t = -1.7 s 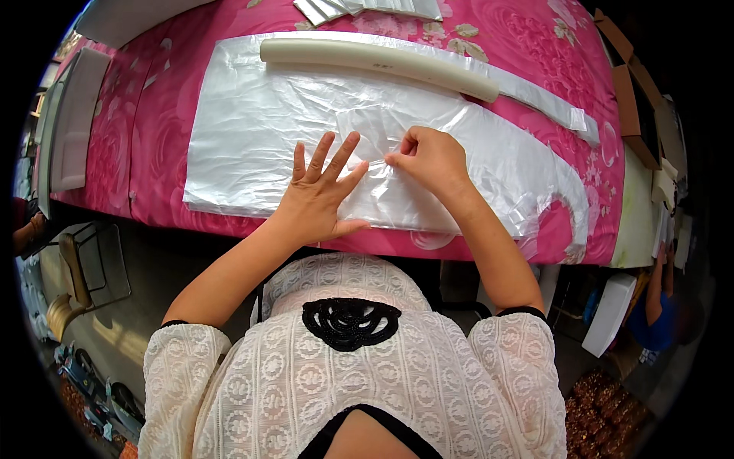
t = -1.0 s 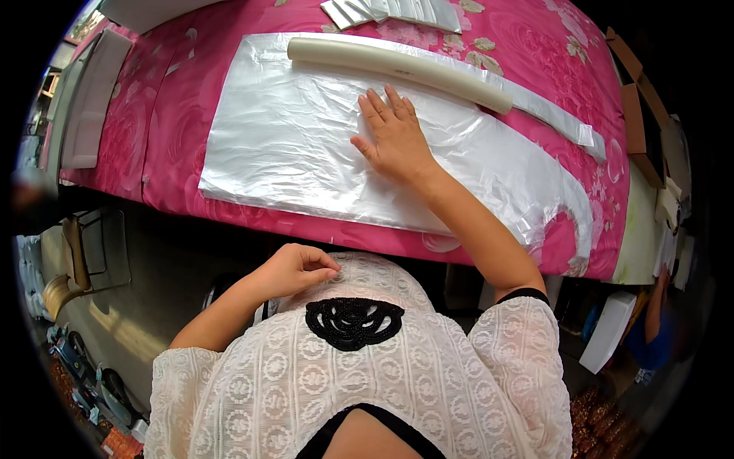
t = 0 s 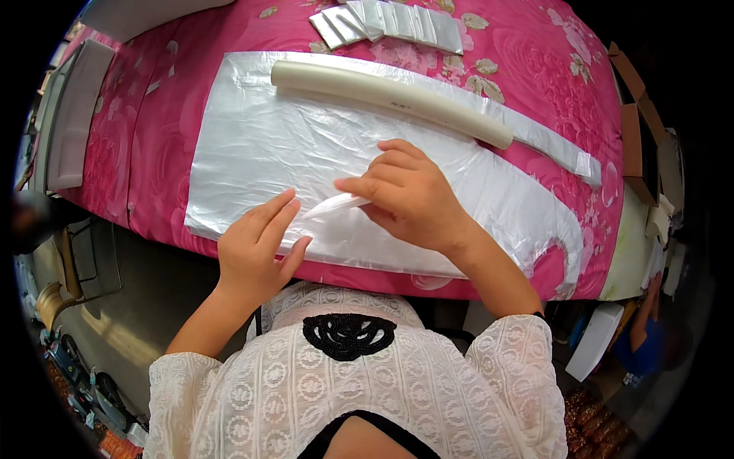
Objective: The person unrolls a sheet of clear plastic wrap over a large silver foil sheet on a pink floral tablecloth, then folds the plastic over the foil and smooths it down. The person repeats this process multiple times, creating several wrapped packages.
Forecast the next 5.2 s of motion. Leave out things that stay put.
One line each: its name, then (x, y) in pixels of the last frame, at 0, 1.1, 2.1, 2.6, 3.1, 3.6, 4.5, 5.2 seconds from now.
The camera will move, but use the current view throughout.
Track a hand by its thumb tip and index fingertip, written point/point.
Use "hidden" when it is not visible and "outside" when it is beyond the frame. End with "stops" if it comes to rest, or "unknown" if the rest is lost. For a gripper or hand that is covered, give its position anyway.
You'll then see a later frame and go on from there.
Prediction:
white plastic pipe: (396, 95) (396, 95) (428, 192) (429, 188) (435, 187) (458, 209) (441, 208) (449, 210)
thin clear plastic apron: (335, 205) (451, 35) stops
thin clear plastic apron: (356, 155) (356, 155) (356, 155) (356, 155) (436, 186) (388, 181) (391, 177) (395, 167)
left hand: (299, 240)/(295, 208) (319, 213)/(322, 192) (329, 171)/(318, 119) (321, 167)/(316, 117) (442, 276)/(466, 233) (372, 215)/(369, 211) (415, 224)/(427, 184) (414, 226)/(426, 186)
right hand: (365, 202)/(341, 184) (457, 43)/(473, 35) (407, 253)/(447, 207) (539, 221)/(554, 203) (561, 229)/(568, 236) (414, 314)/(431, 289) (413, 309)/(424, 302) (548, 118)/(536, 105)

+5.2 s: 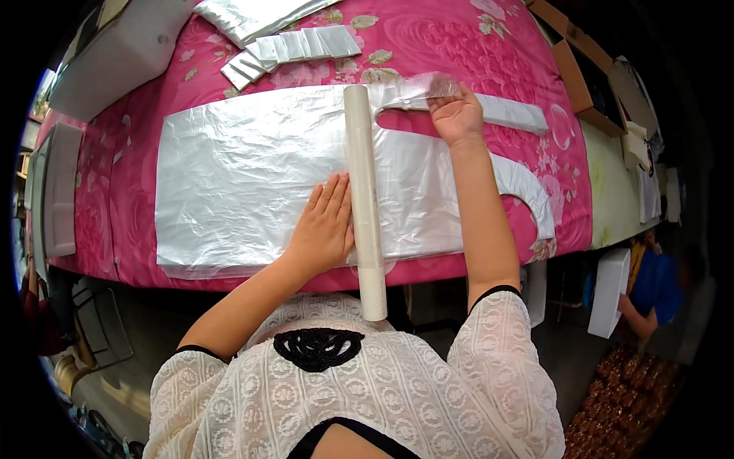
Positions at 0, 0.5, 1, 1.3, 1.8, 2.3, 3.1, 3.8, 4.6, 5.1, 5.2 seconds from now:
white plastic pipe: (364, 195) (364, 195) (364, 195) (364, 195) (364, 195) (364, 195) (364, 195) (364, 195) (305, 205) (213, 221) (204, 224)
thin clear plastic apron: (321, 174) (295, 167) (254, 183) (242, 195) (252, 192) (250, 193) (254, 191) (312, 180) (293, 187) (218, 212) (207, 212)
left hand: (350, 223)/(349, 183) (354, 224)/(353, 184) (357, 225)/(352, 182) (236, 243)/(236, 219) (195, 210)/(180, 192) (196, 205)/(185, 192) (212, 173)/(216, 175) (193, 190)/(182, 170) (239, 127)/(245, 118) (202, 292)/(188, 270) (207, 296)/(185, 272)
right hand: (461, 81)/(445, 75) (267, 72)/(288, 45) (137, 239)/(131, 184) (203, 177)/(208, 162) (225, 165)/(230, 163) (244, 117)/(248, 119) (267, 139)/(270, 118) (522, 138)/(527, 133) (287, 262)/(271, 231) (237, 237)/(210, 209) (217, 241)/(193, 214)

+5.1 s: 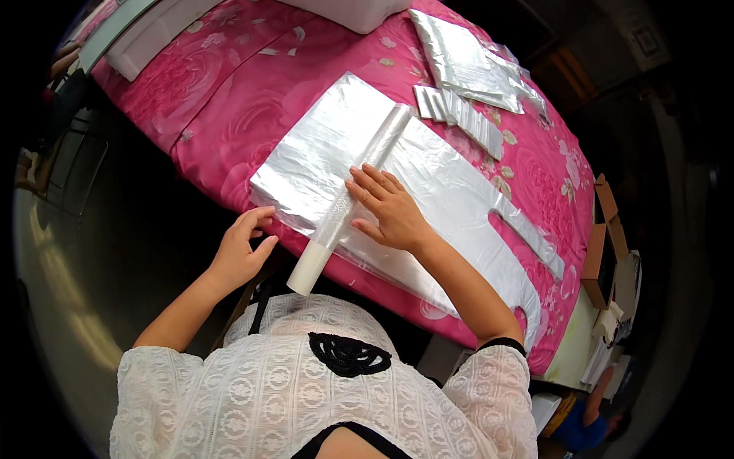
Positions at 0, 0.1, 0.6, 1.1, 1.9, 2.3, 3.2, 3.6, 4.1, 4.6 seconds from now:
white plastic pipe: (352, 195) (338, 190) (318, 154) (443, 207) (369, 256) (364, 260) (426, 233) (426, 237) (495, 243) (454, 180)
thin clear plastic apron: (352, 189) (342, 182) (323, 145) (452, 191) (398, 245) (400, 236) (436, 215) (440, 215) (428, 227) (416, 228)
left hand: (275, 239)/(274, 209) (278, 247)/(272, 210) (290, 255)/(269, 202) (393, 284)/(411, 270) (325, 291)/(322, 283) (314, 303)/(315, 288) (387, 285)/(409, 255) (384, 314)/(410, 273) (381, 300)/(413, 265) (379, 311)/(408, 281)
right hand: (353, 221)/(349, 182) (330, 209)/(325, 170) (312, 136)/(349, 114) (461, 164)/(450, 145) (463, 206)/(454, 211) (476, 208)/(472, 212) (477, 169)/(475, 170) (440, 228)/(447, 207) (490, 261)/(504, 240) (456, 194)/(457, 173)

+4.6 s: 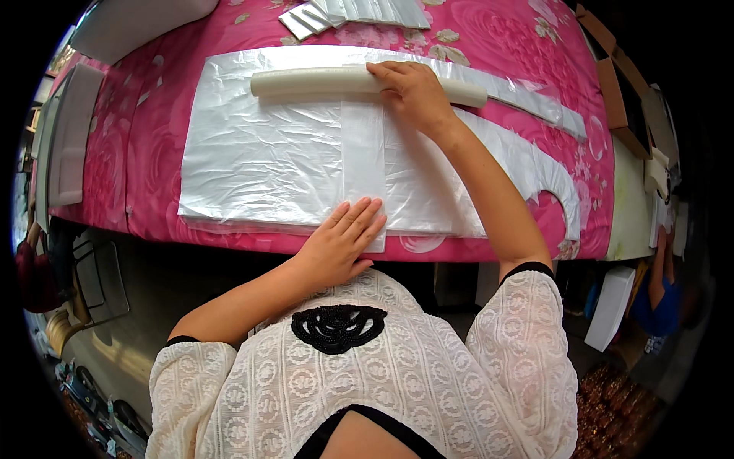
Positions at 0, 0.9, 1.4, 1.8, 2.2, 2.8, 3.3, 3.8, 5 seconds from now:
thin clear plastic apron: (364, 155) (363, 171) (363, 175) (363, 136) (364, 132) (360, 128) (355, 172) (351, 154) (360, 150)
left hand: (368, 264)/(381, 218) (349, 239)/(367, 221) (339, 204)/(359, 181) (333, 149)/(325, 123) (376, 199)/(361, 146) (357, 173)/(357, 132) (336, 212)/(356, 187) (339, 187)/(332, 153) (382, 184)/(349, 125)
right hand: (387, 92)/(370, 70) (388, 198)/(364, 184) (390, 191)/(375, 181) (381, 149)/(384, 163) (376, 144)/(385, 159) (387, 151)/(364, 127) (380, 190)/(363, 184) (372, 163)/(375, 163) (365, 146)/(379, 161)

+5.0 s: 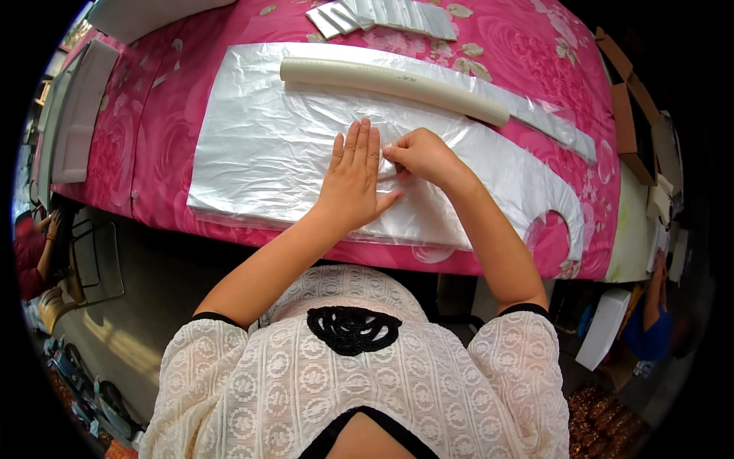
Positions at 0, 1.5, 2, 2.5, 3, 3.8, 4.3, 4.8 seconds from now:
white plastic pipe: (399, 83) (399, 83) (399, 83) (399, 83) (399, 83) (413, 167) (434, 183) (434, 185)
thin clear plastic apron: (378, 155) hidden (450, 27) (456, 33) stops
thin clear plastic apron: (327, 138) (327, 138) (327, 138) (327, 138) (327, 138) (327, 138) (327, 138) (458, 175)
left hand: (398, 192)/(371, 130) (288, 270)/(291, 265) (307, 243)/(315, 227) (324, 245)/(333, 225) (331, 271)/(339, 248) (395, 225)/(404, 171) (446, 245)/(456, 195) (447, 245)/(455, 203)
right hand: (385, 152)/(397, 168) (281, 265)/(270, 234) (456, 31)/(458, 33) unknown

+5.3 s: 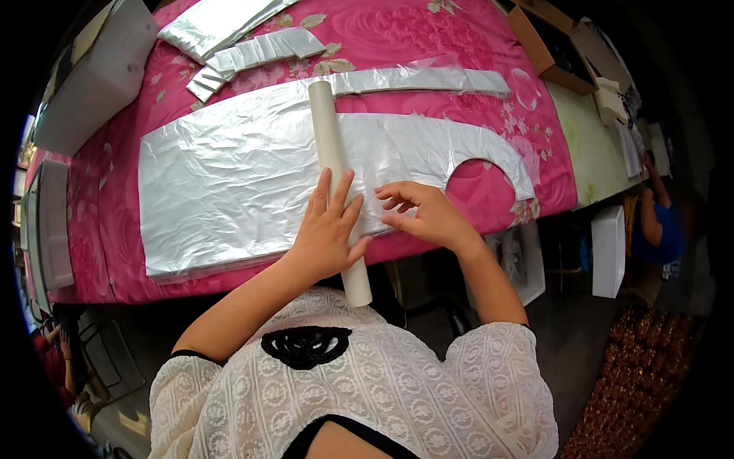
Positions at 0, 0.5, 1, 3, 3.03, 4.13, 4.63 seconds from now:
thin clear plastic apron: (350, 170) (345, 171) (346, 172) (292, 179) (292, 178) (286, 167) (266, 175)
right hand: (393, 205)/(392, 188) (388, 214)/(406, 187) (430, 198)/(433, 196) (351, 285)/(364, 277) (351, 285)/(364, 277) (397, 4)/(379, 3) (159, 216)/(166, 185)

